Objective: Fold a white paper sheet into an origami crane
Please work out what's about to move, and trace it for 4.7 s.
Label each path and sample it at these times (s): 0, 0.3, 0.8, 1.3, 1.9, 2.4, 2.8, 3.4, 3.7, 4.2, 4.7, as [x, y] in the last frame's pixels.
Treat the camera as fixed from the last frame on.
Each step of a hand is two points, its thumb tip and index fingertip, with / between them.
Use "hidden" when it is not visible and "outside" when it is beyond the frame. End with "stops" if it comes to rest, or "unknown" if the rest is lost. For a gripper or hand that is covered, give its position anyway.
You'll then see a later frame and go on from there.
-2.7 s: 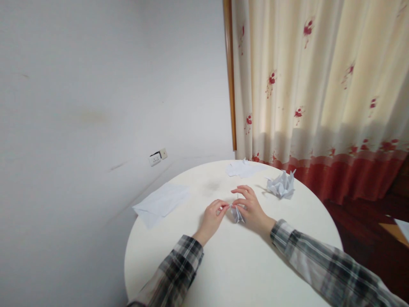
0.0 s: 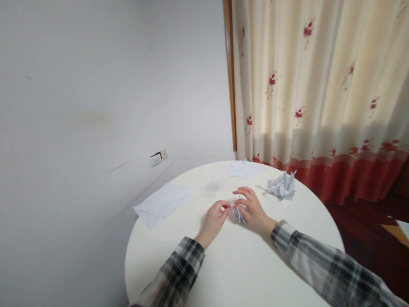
white origami crane: [238, 214] [238, 214] [238, 214] [238, 214] [239, 214] [238, 214] [237, 214] [233, 208] stops
right hand: [237, 205]/[234, 207] [237, 205]/[234, 206] [237, 205]/[234, 207] [237, 206]/[234, 206] [237, 206]/[234, 207] [236, 206]/[233, 207] [236, 206]/[233, 207] [239, 203]/[237, 197] [239, 207]/[238, 206] stops

